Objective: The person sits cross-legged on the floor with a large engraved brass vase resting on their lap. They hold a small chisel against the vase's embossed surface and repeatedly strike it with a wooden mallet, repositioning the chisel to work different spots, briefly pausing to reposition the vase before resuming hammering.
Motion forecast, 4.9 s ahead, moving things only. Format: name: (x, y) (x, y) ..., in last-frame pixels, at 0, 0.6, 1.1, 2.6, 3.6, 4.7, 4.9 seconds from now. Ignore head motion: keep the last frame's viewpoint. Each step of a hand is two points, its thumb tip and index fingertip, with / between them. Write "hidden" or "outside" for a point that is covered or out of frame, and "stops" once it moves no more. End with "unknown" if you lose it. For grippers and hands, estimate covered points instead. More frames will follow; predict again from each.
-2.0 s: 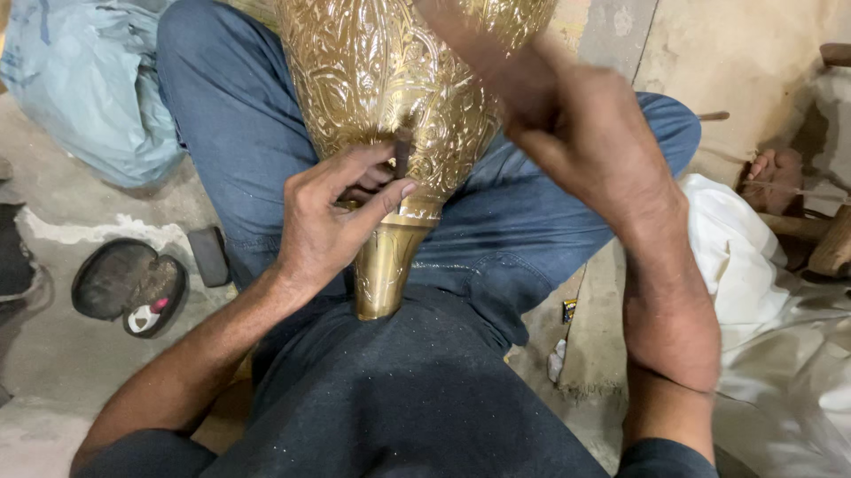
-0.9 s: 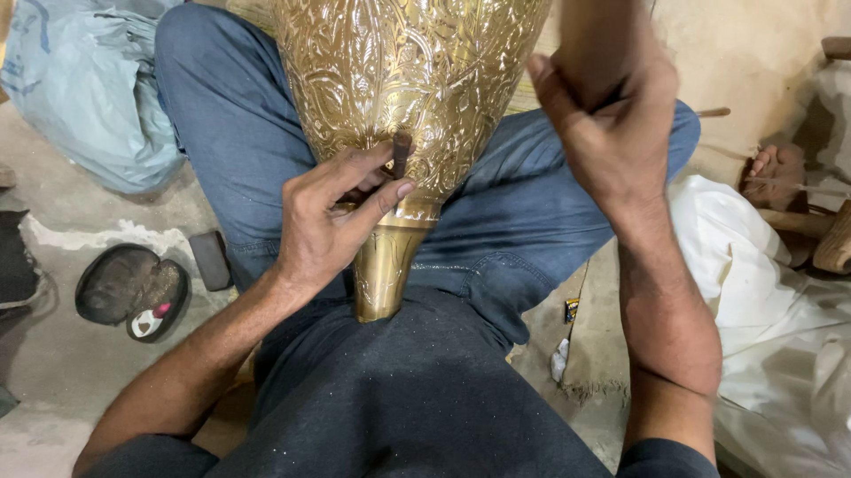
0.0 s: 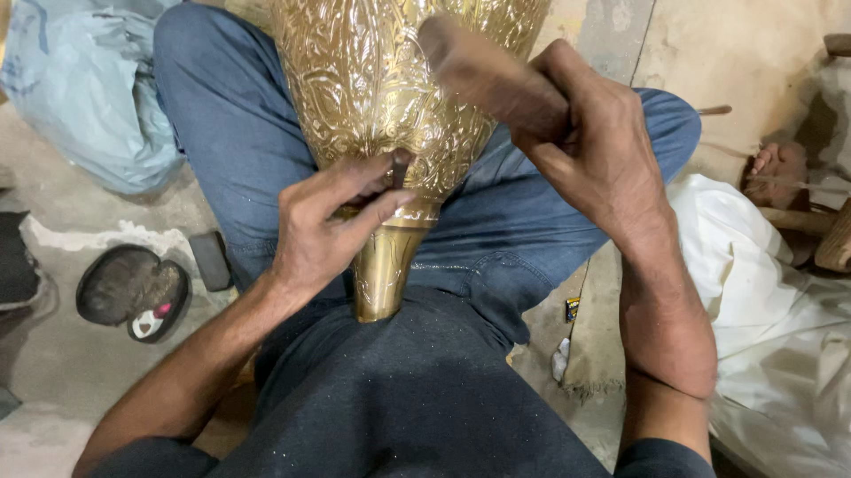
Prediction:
large engraved brass vase: (402, 74) (402, 74) (402, 74) (402, 74) (402, 74) (403, 29) (402, 30)
small metal chisel: (399, 171) (398, 160) (401, 160) (409, 165) outside outside outside
wooden mallet: (512, 88) (577, 57) (537, 60) (510, 121) (488, 277) (475, 278) (475, 278)
left hand: (405, 203)/(394, 163) (402, 196)/(392, 158) (400, 197)/(391, 159) (405, 198)/(404, 162) (202, 2)/outside unknown
right hand: (527, 131)/(541, 95) (527, 96)/(527, 79) (512, 109)/(555, 49) (530, 151)/(538, 101) (492, 258)/(500, 236) outside outside

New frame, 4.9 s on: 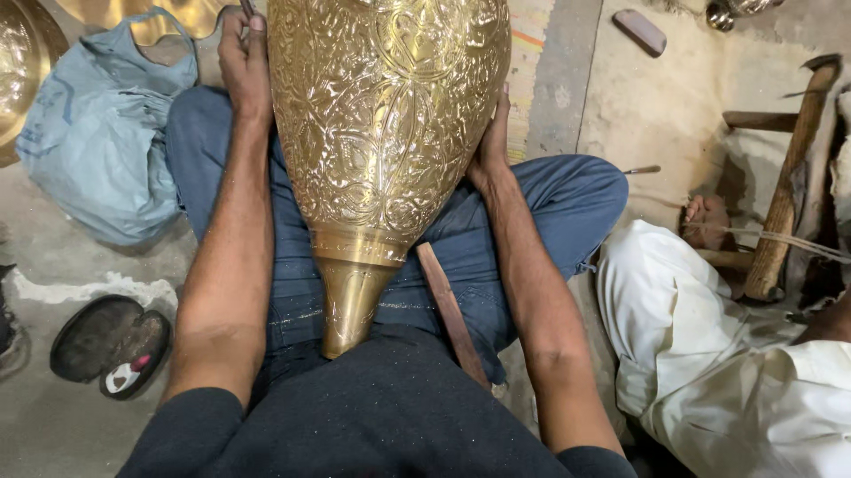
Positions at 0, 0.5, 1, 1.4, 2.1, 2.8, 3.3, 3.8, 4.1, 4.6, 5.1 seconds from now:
small metal chisel: (247, 11) (274, 163) (360, 215) (381, 217) (382, 226) (383, 223) (382, 224) (381, 223) (384, 220) stops
wooden mallet: (452, 316) (452, 316) (498, 273) (470, 197) (467, 194) (462, 192) (456, 192) (459, 191) (462, 187) (453, 188) (454, 182)
left hand: outside (286, 163)/(279, 175) (373, 240)/(363, 213) (385, 245)/(377, 209) (388, 245)/(378, 219) (387, 246)/(375, 213) (386, 246)/(376, 218) (386, 245)/(375, 212) stops
right hand: (510, 67)/(455, 69) (475, 231)/(478, 218) (501, 282)/(506, 279) (480, 240)/(498, 193) (495, 204)/(508, 174) (488, 204)/(502, 175) (484, 204)/(501, 173) (490, 196)/(501, 171) (477, 192)/(496, 173) (477, 203)/(488, 175) (479, 201)/(490, 176)

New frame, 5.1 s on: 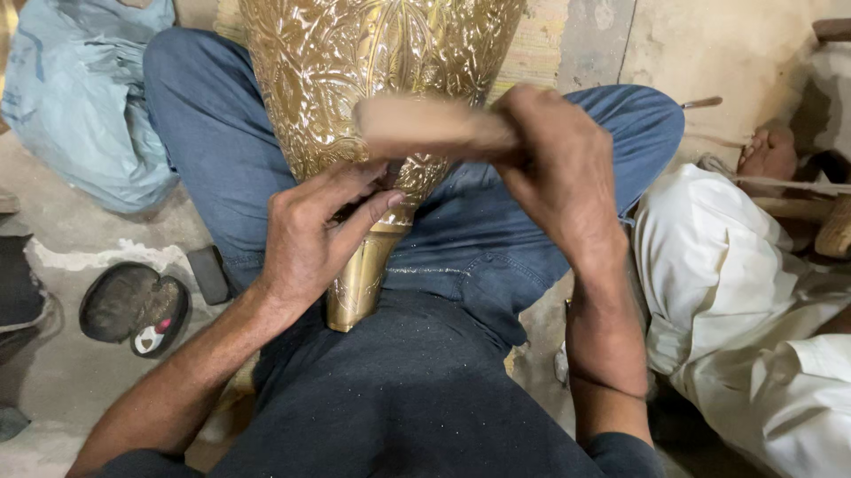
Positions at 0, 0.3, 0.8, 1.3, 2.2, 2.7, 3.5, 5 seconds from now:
small metal chisel: (392, 173) (394, 169) (397, 167) (402, 167) (403, 173) (405, 175) (410, 173) (405, 188)
wooden mallet: (465, 130) (503, 107) (525, 93) (540, 90) (468, 145) (475, 147) (547, 127) (482, 174)
left hand: (393, 203)/(383, 167) (393, 201)/(384, 164) (395, 199)/(389, 161) (396, 199)/(392, 164) (400, 200)/(396, 158) (398, 200)/(398, 163) (401, 204)/(404, 163) (391, 212)/(402, 180)
right hand: (495, 151)/(507, 120) (483, 143)/(511, 126) (488, 149)/(517, 125) (495, 156)/(518, 130) (493, 169)/(511, 141) (496, 175)/(513, 148) (499, 181)/(520, 154) (498, 196)/(514, 162)

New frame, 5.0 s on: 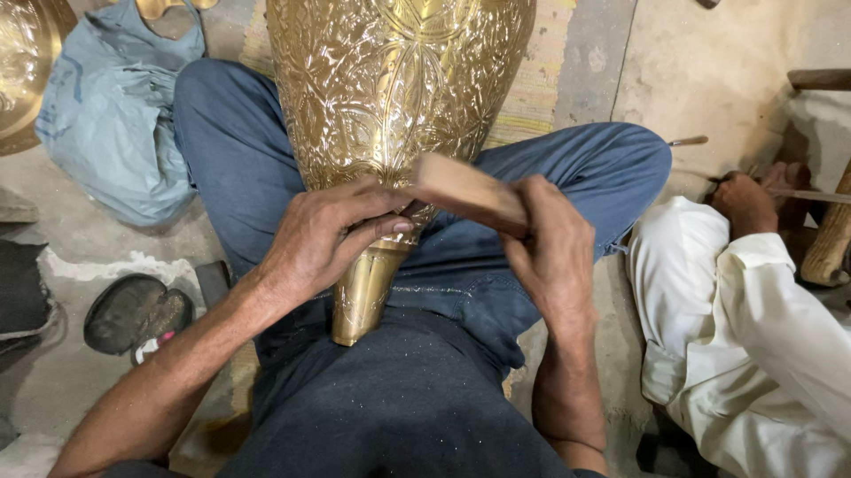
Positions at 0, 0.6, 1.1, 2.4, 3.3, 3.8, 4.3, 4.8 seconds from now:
small metal chisel: (411, 210) (339, 174) (379, 190) (377, 182) (376, 182) stops
wooden mallet: (484, 199) (490, 156) (472, 140) (477, 107) (465, 129) (462, 115) stops
left hand: (397, 232)/(408, 203) (365, 204)/(357, 184) (387, 216)/(372, 184) stops
right hand: (498, 220)/(514, 189) (505, 198)/(524, 168) (496, 162)/(505, 126) (496, 156)/(513, 114) (487, 148)/(501, 117) (491, 152)/(496, 107) (490, 149)/(493, 93) (490, 155)/(492, 103)

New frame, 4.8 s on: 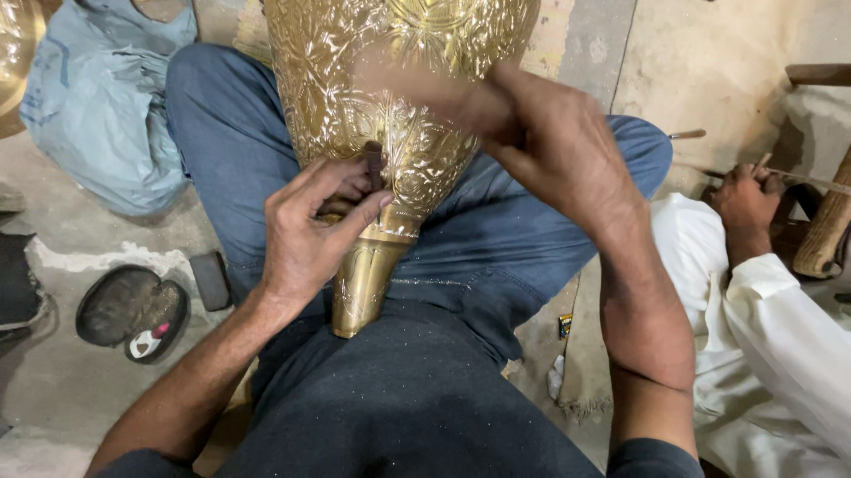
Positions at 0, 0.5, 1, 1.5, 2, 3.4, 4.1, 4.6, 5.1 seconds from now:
wooden mallet: (465, 101) (459, 85) (457, 106) (465, 137) (457, 93) (468, 80) (467, 91) (463, 132) (466, 109)
right hand: (492, 147)/(495, 93) (487, 146)/(499, 111) (484, 143)/(494, 95) (487, 149)/(494, 108) (480, 144)/(495, 100) (488, 135)/(504, 93) (485, 148)/(497, 114) (485, 143)/(498, 112) (495, 151)/(487, 92)

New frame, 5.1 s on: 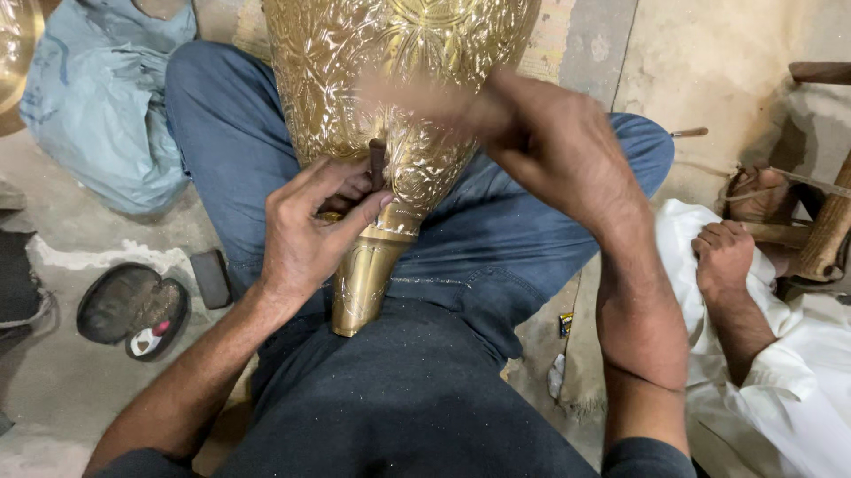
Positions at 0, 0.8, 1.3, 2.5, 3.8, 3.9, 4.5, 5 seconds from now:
wooden mallet: (465, 108) (472, 85) (470, 121) (471, 130) (563, 60) (467, 140) (481, 118) (489, 92)
right hand: (495, 150)/(486, 90) (494, 132)/(507, 80) (485, 146)/(493, 107) (489, 155)/(490, 102) (488, 113)/(507, 112) (488, 144)/(503, 115) (484, 160)/(491, 124) (486, 159)/(508, 131)

